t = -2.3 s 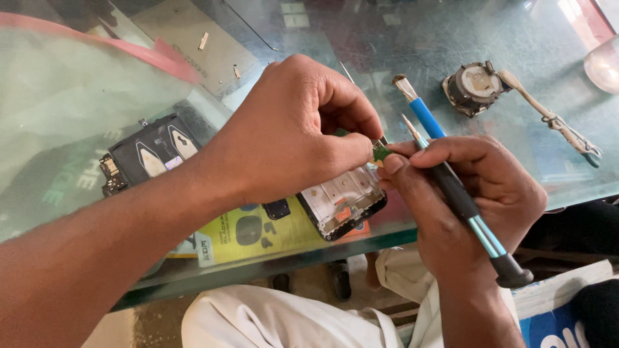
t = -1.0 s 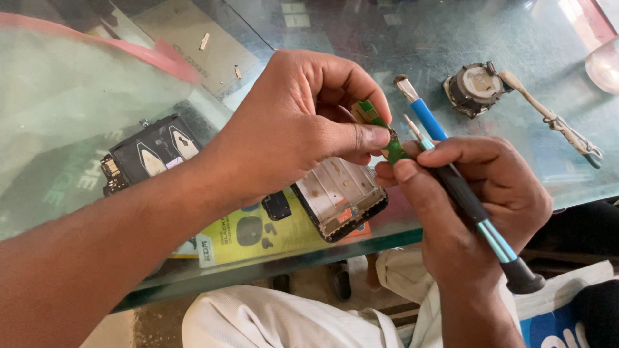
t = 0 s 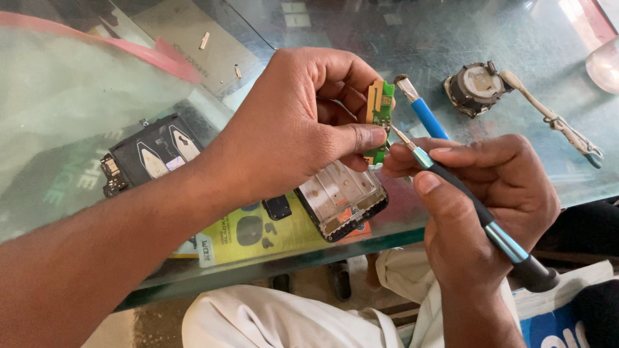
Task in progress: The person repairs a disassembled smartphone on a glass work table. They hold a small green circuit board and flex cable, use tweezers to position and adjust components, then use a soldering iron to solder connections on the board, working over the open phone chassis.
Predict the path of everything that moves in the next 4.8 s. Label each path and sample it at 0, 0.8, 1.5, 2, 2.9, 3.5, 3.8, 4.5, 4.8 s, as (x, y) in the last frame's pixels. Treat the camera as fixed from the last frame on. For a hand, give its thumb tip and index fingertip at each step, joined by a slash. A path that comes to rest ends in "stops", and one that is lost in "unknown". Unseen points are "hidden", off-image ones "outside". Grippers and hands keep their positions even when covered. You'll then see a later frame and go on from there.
small green circuit board: (380, 120) (384, 123) (379, 118) (383, 120) (380, 116) (383, 116) (384, 116) (374, 107) (377, 114)
black and teal precision screwdriver: (467, 201) (468, 205) (421, 218) (458, 196) (444, 213) (456, 206) (479, 188) (396, 211) (476, 175)
left hand: (381, 135)/(383, 111) (383, 137)/(381, 124) (373, 134)/(381, 114) (375, 129)/(392, 113) (373, 125)/(384, 121) (375, 127)/(388, 116) (373, 128)/(394, 112) (365, 124)/(370, 117) (362, 125)/(386, 109)
right hand: (431, 170)/(450, 156) (428, 168)/(444, 159) (388, 163)/(414, 169) (416, 160)/(432, 153) (405, 172)/(431, 169) (413, 168)/(437, 170) (431, 159)/(443, 151) (374, 164)/(396, 163) (429, 150)/(438, 139)

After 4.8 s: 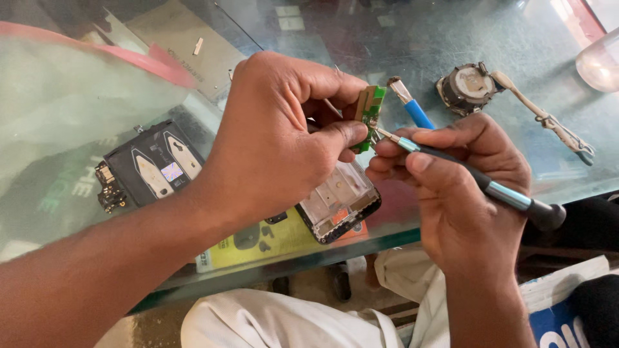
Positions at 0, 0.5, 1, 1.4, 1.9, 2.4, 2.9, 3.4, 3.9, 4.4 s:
small green circuit board: (368, 116) (366, 109) (354, 95) (364, 120) (379, 142) (381, 135) (378, 133) (351, 114) (309, 55) (303, 98)
black and teal precision screwdriver: (468, 175) (392, 212) (467, 215) (477, 166) (481, 180) (481, 184) (479, 185) (453, 192) (389, 244) (385, 241)
open smartphone chassis: (334, 191) (334, 191) (334, 191) (334, 191) (334, 191) (334, 191) (334, 191) (334, 191) (293, 168) (305, 159)
left hand: (354, 127)/(378, 110) (362, 124)/(367, 116) (354, 110)/(355, 110) (364, 126)/(357, 118) (362, 148)/(374, 136) (369, 147)/(369, 97) (370, 139)/(365, 100) (346, 101)/(366, 70) (293, 18)/(293, 29) (299, 66)/(316, 58)
right hand: (421, 151)/(430, 139) (368, 157)/(388, 160) (437, 161)/(453, 160) (397, 141)/(440, 122) (402, 149)/(435, 142) (407, 150)/(432, 148) (401, 152)/(423, 152) (373, 164)/(396, 168) (319, 239)/(328, 215) (320, 235)/(334, 209)

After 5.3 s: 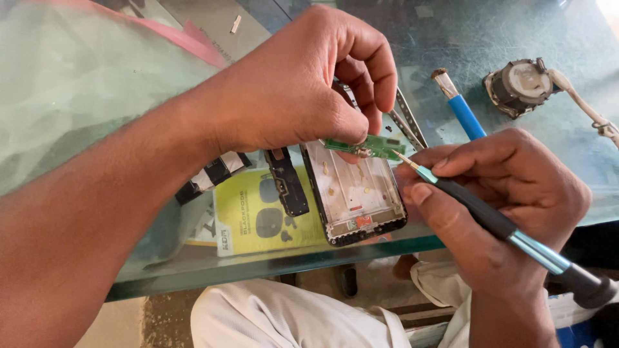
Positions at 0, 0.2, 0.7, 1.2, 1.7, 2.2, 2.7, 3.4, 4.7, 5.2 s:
small green circuit board: (366, 147) (376, 149) (387, 131) (389, 129) (394, 146) (398, 140) (405, 130) (421, 117) (424, 110) (419, 106)
black and teal precision screwdriver: (491, 220) (486, 210) (486, 218) (489, 213) (489, 219) (480, 212) (444, 217) (464, 212) (461, 201) (453, 197)
left hand: (357, 135)/(373, 119) (359, 156)/(390, 129) (386, 159)/(416, 110) (397, 134)/(402, 113) (397, 114)/(394, 111) (403, 114)/(400, 106) (404, 106)/(399, 105) (413, 122)/(407, 122) (413, 112)/(406, 123) (415, 124)/(418, 126)
right hand: (429, 172)/(445, 161) (428, 164)/(447, 152) (432, 170)/(455, 163) (431, 164)/(457, 160) (432, 163)/(463, 165) (429, 161)/(455, 159) (407, 162)/(434, 169) (416, 154)/(445, 152) (434, 173)/(465, 170) (429, 165)/(459, 166)

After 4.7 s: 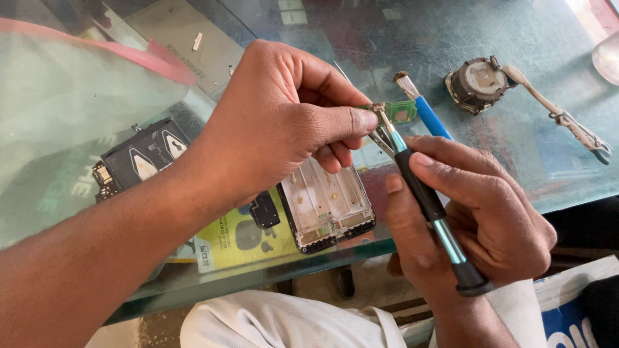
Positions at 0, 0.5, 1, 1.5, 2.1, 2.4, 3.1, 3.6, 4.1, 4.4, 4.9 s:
small green circuit board: (384, 113) (378, 110) (373, 124) (373, 122) (375, 116) (382, 122) (382, 125) (375, 142) (379, 146) (382, 150) (360, 135)
black and teal precision screwdriver: (427, 198) (419, 195) (448, 198) (461, 188) (480, 210) (462, 211) (461, 207) (478, 200) (483, 192) (485, 213) (470, 212)
left hand: (373, 116)/(369, 126) (376, 128)/(380, 129) (359, 141)/(325, 140) (334, 166)/(323, 160) (366, 132)/(349, 136) (373, 139)/(355, 152) (374, 142)/(362, 149) (357, 156)/(328, 150) (357, 164)/(332, 173) (364, 165)/(346, 160) (361, 148)/(326, 151)
right hand: (400, 173)/(428, 168) (395, 166)/(423, 165) (411, 160)/(437, 164) (422, 155)/(425, 159) (457, 179)/(481, 180) (435, 178)/(462, 182) (437, 170)/(457, 176) (452, 166)/(450, 176) (458, 166)/(449, 175) (467, 184)/(472, 182) (463, 174)/(439, 155)

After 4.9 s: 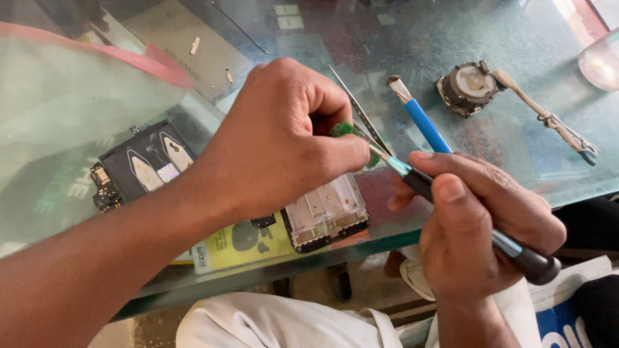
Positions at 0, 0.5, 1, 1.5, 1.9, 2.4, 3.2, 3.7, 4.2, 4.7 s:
small green circuit board: (354, 137) (356, 108) (356, 121) (364, 127) (369, 114) (380, 132) (357, 172) (332, 163) (317, 178) (316, 183)
black and teal precision screwdriver: (459, 211) (413, 217) (404, 239) (486, 213) (485, 189) (492, 221) (487, 177) (460, 203) (419, 225) (407, 239)
left hand: (355, 150)/(321, 152) (350, 125)/(334, 97) (354, 138)/(333, 96) (358, 135)/(350, 89) (362, 133)/(328, 72) (378, 134)/(376, 121) (336, 177)/(358, 161) (306, 169)/(331, 155) (300, 161)/(321, 159) (290, 163)/(319, 163)
right hand: (452, 174)/(430, 156) (378, 180)/(387, 164) (361, 198)/(371, 194) (589, 253)/(460, 197) (540, 208)/(462, 168) (595, 232)/(454, 204) (430, 170)/(454, 169) (403, 187)/(403, 169) (367, 193)/(387, 187) (363, 199)/(388, 192)

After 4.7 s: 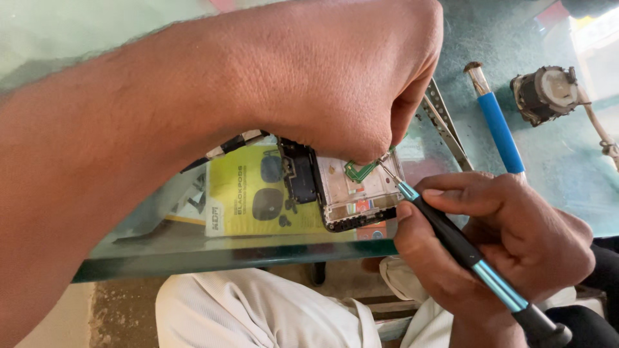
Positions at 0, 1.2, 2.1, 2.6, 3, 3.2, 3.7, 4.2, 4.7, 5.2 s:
small green circuit board: (368, 165) (376, 162) (377, 162) (378, 163) (377, 163) (378, 162) (384, 155) (381, 159) (384, 155) (399, 137)
black and teal precision screwdriver: (459, 246) (474, 244) (460, 235) (464, 239) (480, 245) (473, 238) (469, 244) (475, 239) (489, 265) (553, 203)
left hand: (344, 137)/(376, 143) (355, 145)/(387, 133) (356, 139)/(387, 136) (349, 140)/(381, 138) (351, 142)/(384, 134) (353, 141)/(386, 135) (347, 135)/(388, 132) (345, 137)/(385, 129) (348, 141)/(390, 129) (364, 156)/(387, 144)
right hand: (415, 193)/(445, 191) (433, 192)/(458, 202) (421, 190)/(449, 195) (423, 188)/(449, 193) (431, 190)/(457, 197) (427, 188)/(454, 194) (430, 190)/(453, 197) (425, 182)/(448, 198) (448, 187)/(477, 213) (527, 181)/(527, 171)

